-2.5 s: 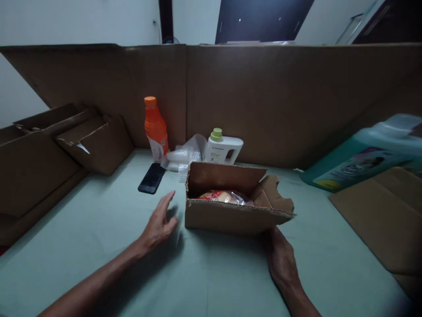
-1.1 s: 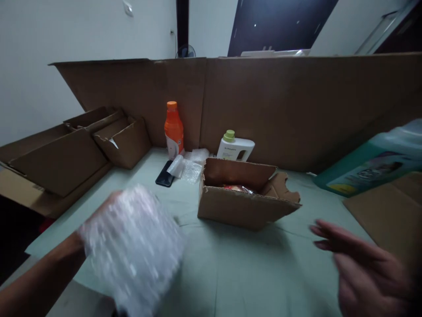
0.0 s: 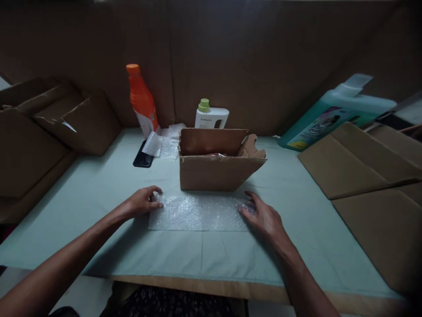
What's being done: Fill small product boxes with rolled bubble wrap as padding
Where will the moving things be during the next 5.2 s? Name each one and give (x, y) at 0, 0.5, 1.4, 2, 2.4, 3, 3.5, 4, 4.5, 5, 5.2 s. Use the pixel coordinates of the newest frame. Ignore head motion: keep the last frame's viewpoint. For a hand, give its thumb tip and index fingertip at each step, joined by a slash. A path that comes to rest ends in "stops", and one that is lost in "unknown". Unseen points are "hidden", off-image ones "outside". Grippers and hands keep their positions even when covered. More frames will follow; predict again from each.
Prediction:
cardboard box with clear cracker packet: (216, 163) (216, 163) (208, 170) (209, 172) (209, 172) (209, 172) (209, 171) (205, 150) stops
bubble wrap strip: (201, 213) (211, 215) (206, 217) (211, 238) (204, 253) (208, 266) (201, 260) (200, 257) (206, 272) (197, 239) (197, 231)
left hand: (162, 203)/(160, 193) (180, 219)/(188, 216) (176, 192)/(175, 177) (160, 221)/(163, 220) (154, 234)/(156, 231) (158, 219)/(164, 223) (177, 189)/(177, 175) (155, 212)/(155, 198) (158, 207)/(160, 206) (176, 260)/(182, 230) (177, 244)/(182, 221)
right hand: (243, 206)/(245, 193) (209, 228)/(203, 217) (235, 196)/(234, 186) (254, 230)/(254, 231) (250, 244)/(246, 230) (257, 284)/(247, 256) (227, 189)/(229, 184) (255, 263)/(236, 241) outside/(242, 309) (199, 260)/(193, 243) (207, 247)/(205, 230)

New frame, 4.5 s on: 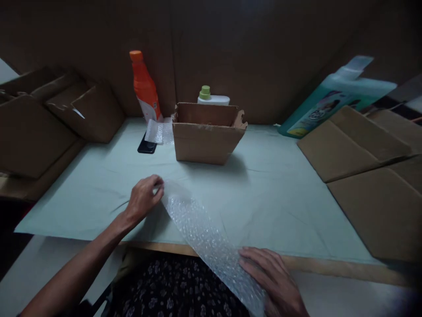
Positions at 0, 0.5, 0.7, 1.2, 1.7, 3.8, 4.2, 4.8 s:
cardboard box with clear cracker packet: (206, 134) (206, 134) (206, 134) (206, 134) (206, 134) (207, 118) (210, 132) (176, 144)
bubble wrap strip: (206, 240) (198, 214) (198, 207) (200, 202) (199, 208) (187, 117) (155, 148) (155, 148)
left hand: (163, 185)/(164, 185) (179, 227)/(185, 203) (180, 218)/(184, 198) (182, 222)/(188, 202) (184, 216)/(194, 201) (179, 141)/(185, 128) (183, 147)/(174, 127) (156, 175)/(137, 152)
right hand: (256, 273)/(236, 263) (200, 228)/(195, 215) (207, 218)/(205, 204) (204, 218)/(199, 216) (205, 215)/(198, 207) (193, 120)/(190, 118) (231, 145)/(236, 138) (203, 165)/(205, 158)

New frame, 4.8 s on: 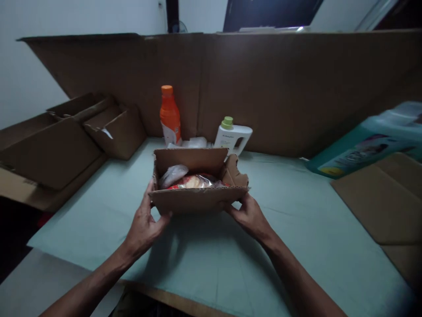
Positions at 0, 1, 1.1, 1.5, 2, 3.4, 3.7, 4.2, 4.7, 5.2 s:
cardboard box with clear cracker packet: (196, 185) (184, 216) (168, 214) (100, 203) hidden (86, 163) stops
cardboard box with red snack bags: (407, 269) hidden hidden hidden hidden hidden outside (233, 218) (257, 178) (257, 177)
left hand: (169, 211)/(153, 181) (132, 223)/(136, 202) (129, 256)/(129, 221) (116, 247)/(60, 233) unknown
right hand: (221, 204)/(223, 195) (204, 248)/(200, 220) unknown

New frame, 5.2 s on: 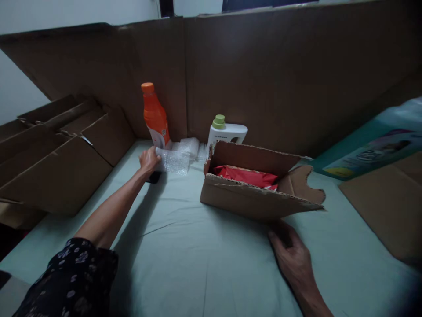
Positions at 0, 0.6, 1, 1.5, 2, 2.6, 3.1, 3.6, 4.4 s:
cardboard box with red snack bags: (256, 183) (256, 183) (256, 183) (256, 183) (256, 183) (248, 186) (230, 185) stops
bubble wrap strip: (171, 161) outside (219, 283) (219, 308) (213, 275) (210, 266) (210, 266) (211, 267) (191, 291)
left hand: (163, 157)/(161, 152) outside/(175, 313) (166, 246)/(168, 219) (198, 282)/(198, 249) (158, 254)/(157, 257) (206, 208)/(207, 186) (180, 234)/(184, 207) (161, 287)/(174, 267) (162, 310)/(168, 276)
right hand: (269, 229)/(271, 220) (269, 307)/(254, 250) (228, 270)/(227, 253) (214, 293)/(211, 276) (251, 269)/(249, 255) (258, 216)/(262, 208) (260, 232)/(264, 215) (266, 291)/(260, 268) outside/(203, 275)

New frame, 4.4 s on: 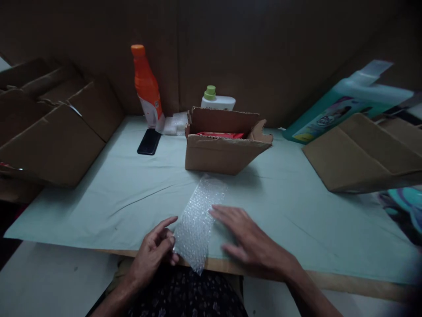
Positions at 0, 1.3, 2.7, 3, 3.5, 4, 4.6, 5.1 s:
cardboard box with red snack bags: (223, 144) (223, 144) (223, 144) (223, 144) (229, 144) (229, 140) (177, 183) (159, 185)
bubble wrap strip: (196, 222) (205, 203) (212, 231) (252, 209) (199, 151) (147, 206) stops
left hand: (177, 233)/(177, 219) (190, 216)/(197, 207) (209, 233)/(210, 201) (198, 163)/(203, 139) (192, 153)/(201, 151) (181, 162)/(173, 139) (150, 222)/(148, 217) unknown
right hand: (219, 237)/(206, 210) (215, 223)/(211, 214) (221, 234)/(214, 225) (271, 199)/(267, 195) (204, 136)/(198, 140) unknown

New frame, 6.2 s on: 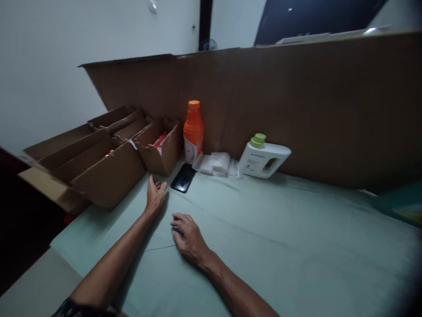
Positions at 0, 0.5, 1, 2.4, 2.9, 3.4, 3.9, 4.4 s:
cardboard box with flat red packets: outside outside outside (270, 220) stops
bubble wrap strip: (216, 164) (216, 164) (216, 164) (217, 163) (209, 157) (191, 279) outside (251, 311)
left hand: (164, 179)/(151, 170) (180, 237)/(180, 217) (188, 238)/(186, 221) (212, 175)/(215, 167) (200, 156)/(199, 159) (175, 260)/(175, 264) (198, 294)/(176, 285) (182, 260)/(185, 252)
right hand: (172, 232)/(165, 226) (363, 234)/(362, 214) outside (291, 270)/(292, 262) (292, 268)/(290, 259) outside/(286, 292) outside outside/(278, 304)

